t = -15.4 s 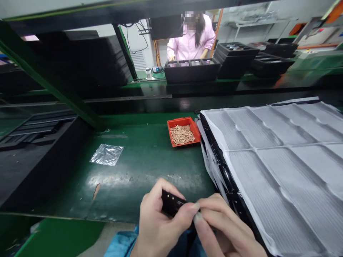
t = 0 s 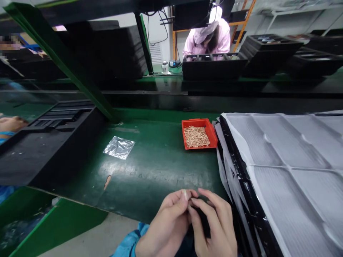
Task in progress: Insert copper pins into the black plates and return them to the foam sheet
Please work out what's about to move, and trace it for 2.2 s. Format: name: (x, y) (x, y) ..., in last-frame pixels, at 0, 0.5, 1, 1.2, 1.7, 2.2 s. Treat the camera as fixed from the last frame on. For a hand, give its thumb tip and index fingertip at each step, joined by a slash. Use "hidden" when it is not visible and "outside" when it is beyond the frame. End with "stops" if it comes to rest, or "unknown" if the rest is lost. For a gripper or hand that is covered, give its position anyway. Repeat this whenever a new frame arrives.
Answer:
small black plate: (196, 203) (207, 189) (198, 217) (199, 227) (191, 221) (139, 166)
copper pin: hidden hidden hidden (207, 220) (199, 211) (167, 191)
left hand: (191, 193)/(196, 196) (201, 196)/(214, 199) (193, 204)/(207, 201) (197, 216)/(207, 216) (182, 210)/(200, 207) (124, 160)/(133, 167)

